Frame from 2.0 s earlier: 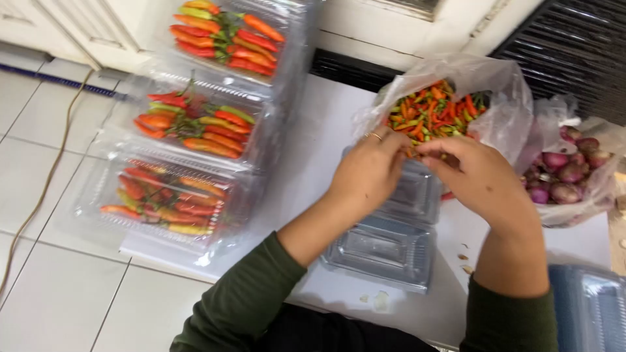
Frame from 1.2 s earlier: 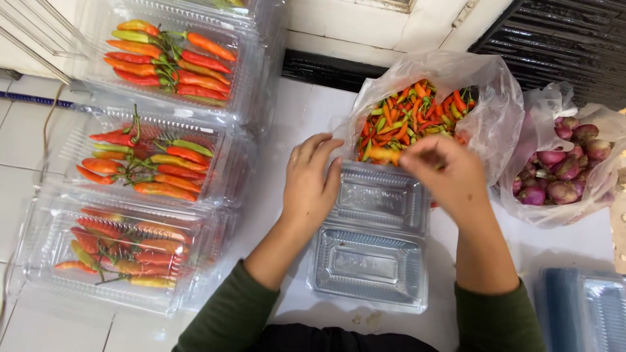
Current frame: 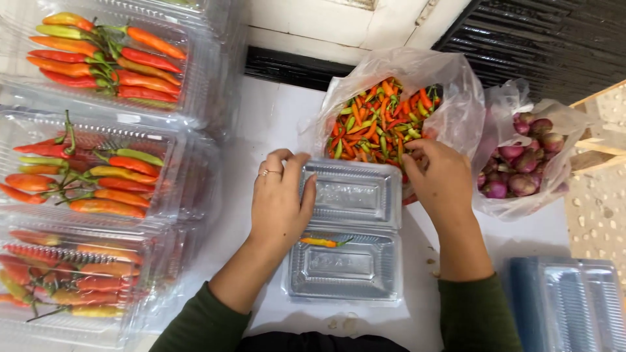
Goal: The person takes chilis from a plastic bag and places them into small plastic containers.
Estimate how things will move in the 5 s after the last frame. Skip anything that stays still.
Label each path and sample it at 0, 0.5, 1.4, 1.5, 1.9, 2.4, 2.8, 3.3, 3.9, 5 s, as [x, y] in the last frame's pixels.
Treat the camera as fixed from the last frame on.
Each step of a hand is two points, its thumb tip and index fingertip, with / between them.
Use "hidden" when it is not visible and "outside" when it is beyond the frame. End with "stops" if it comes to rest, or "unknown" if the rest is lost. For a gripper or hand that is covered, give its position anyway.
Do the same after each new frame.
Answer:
yellow-green chili: hidden [367, 196] [318, 249] stops
red-orange chili: hidden hidden hidden hidden hidden hidden [415, 151] [319, 261] stops
left hand: [310, 178]/[305, 158] [313, 233]/[318, 225] [307, 222]/[316, 215] [313, 219]/[319, 214] [326, 237]/[326, 229] [324, 239]/[327, 223] [317, 232]/[325, 224] [313, 217]/[319, 214] [313, 247]/[315, 226] [328, 231]/[328, 221]
right hand: [403, 156]/[407, 149] [366, 211]/[367, 194] [326, 257]/[326, 248] [346, 223]/[347, 217] [405, 172]/[397, 162] [404, 171]/[394, 162] [416, 158]/[416, 151] [321, 268]/[319, 258] [326, 262]/[330, 254] [417, 165]/[423, 163]

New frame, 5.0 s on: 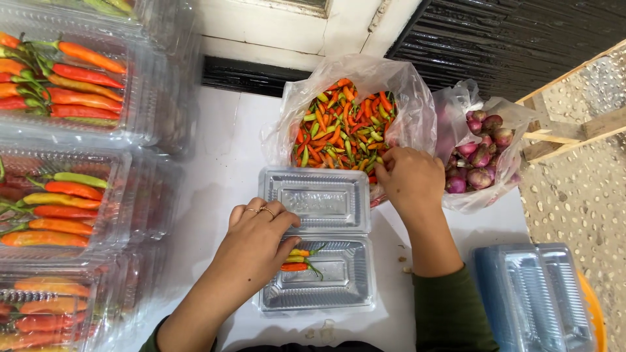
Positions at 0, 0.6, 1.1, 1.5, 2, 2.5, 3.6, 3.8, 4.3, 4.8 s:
yellow chili: hidden [303, 233] [284, 275] stops
left hand: [296, 239]/[297, 229] [284, 247]/[288, 236] [285, 268]/[282, 243] [282, 277]/[286, 239] [300, 247]/[288, 229] [289, 243]/[289, 232] [278, 246]/[284, 245] stops
right hand: [380, 167]/[387, 164] [324, 244]/[322, 231] [299, 284]/[302, 270] [303, 285]/[302, 267] [373, 171]/[378, 172] [371, 182]/[373, 174] [298, 295]/[298, 284] [290, 300]/[296, 286] [291, 294]/[294, 283] [308, 295]/[297, 286]

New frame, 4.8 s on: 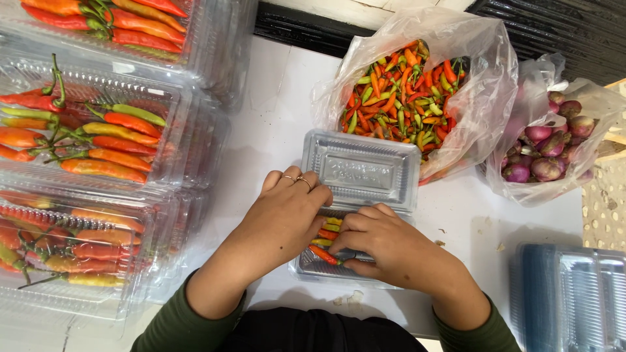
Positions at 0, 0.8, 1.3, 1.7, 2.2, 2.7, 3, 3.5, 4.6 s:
left hand: [318, 216]/[321, 211] [316, 218]/[321, 212] [318, 220]/[319, 213] [320, 222]/[318, 213] [318, 246]/[326, 209] [336, 178]/[333, 162] [333, 178]/[332, 165] [335, 205]/[339, 196] [332, 263]/[341, 214]
right hand: [343, 265]/[333, 255] [337, 258]/[344, 250] [326, 264]/[334, 249] [325, 255]/[336, 242] [355, 228]/[364, 221] [404, 113]/[397, 105] [376, 98]/[374, 95] [399, 127]/[403, 117] [397, 139]/[396, 138]

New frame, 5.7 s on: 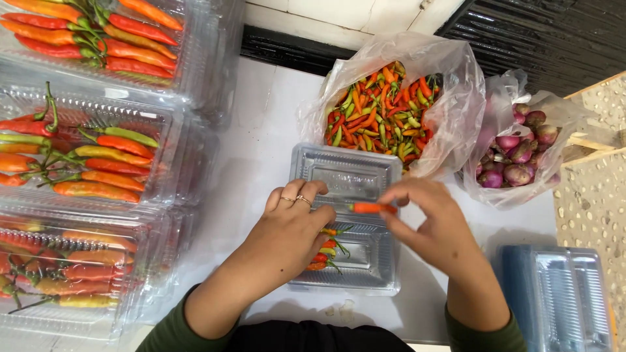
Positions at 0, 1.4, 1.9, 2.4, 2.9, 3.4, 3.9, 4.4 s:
orange chili with green stem: [372, 207] [362, 238] stops
left hand: [321, 233]/[326, 225] [338, 209]/[341, 192] [335, 208]/[339, 196] [334, 210]/[337, 197] [334, 207]/[338, 196] [336, 206]/[338, 196] [344, 225]/[340, 216] [348, 240]/[345, 217]
right hand: [379, 213]/[380, 206] [331, 110]/[332, 101] [312, 133]/[325, 113] [345, 115]/[348, 111] [376, 110]/[378, 106] [362, 246]/[371, 242] [374, 268]/[367, 254] [359, 254]/[373, 245]

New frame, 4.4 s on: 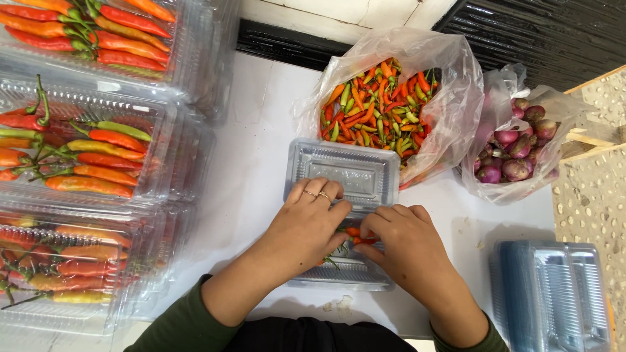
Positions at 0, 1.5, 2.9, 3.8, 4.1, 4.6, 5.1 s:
plump orange chili: hidden hidden [387, 123] [368, 250] stops
light green chili: hidden hidden [396, 122] [367, 242] [370, 234] [381, 242] [354, 263]
left hand: [345, 236]/[342, 213] [332, 193]/[333, 176] [334, 193]/[334, 179] [351, 251]/[345, 241] [347, 251]/[336, 244] [351, 246]/[342, 235] [345, 244]/[338, 240]
right hand: [356, 250]/[370, 241] [341, 99]/[338, 94] [388, 138]/[400, 127] [372, 265]/[373, 250] [372, 259]/[371, 243] [383, 248]/[374, 238] [362, 272]/[363, 258]

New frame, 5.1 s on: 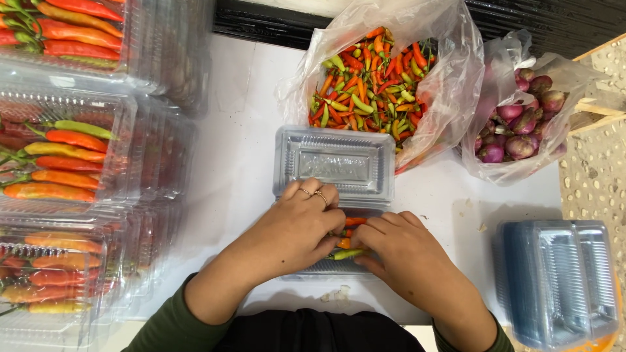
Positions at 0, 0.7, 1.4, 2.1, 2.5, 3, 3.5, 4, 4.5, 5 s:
red chili: hidden hidden hidden [372, 105] [354, 144] [342, 180] [369, 221] [359, 230] stops
bright orange chili: hidden hidden hidden [367, 94] [351, 131] [329, 177] [337, 184] [339, 186] [355, 212] [377, 224]
left hand: [338, 237]/[330, 233] [341, 251]/[339, 235] [322, 175]/[314, 157] [324, 179]/[319, 166] [334, 186]/[335, 159] [339, 187]/[338, 174] [340, 194]/[340, 183] [341, 194]/[339, 183] [352, 221]/[351, 197] [320, 237]/[328, 196]
right hand: [357, 263]/[358, 249] [362, 260]/[362, 251] [312, 116]/[317, 90] [380, 110]/[377, 92] [366, 153]/[367, 131] [342, 193]/[346, 173] [367, 229]/[373, 217] [367, 237]/[364, 226] [366, 232]/[368, 203] [374, 234]/[371, 222]

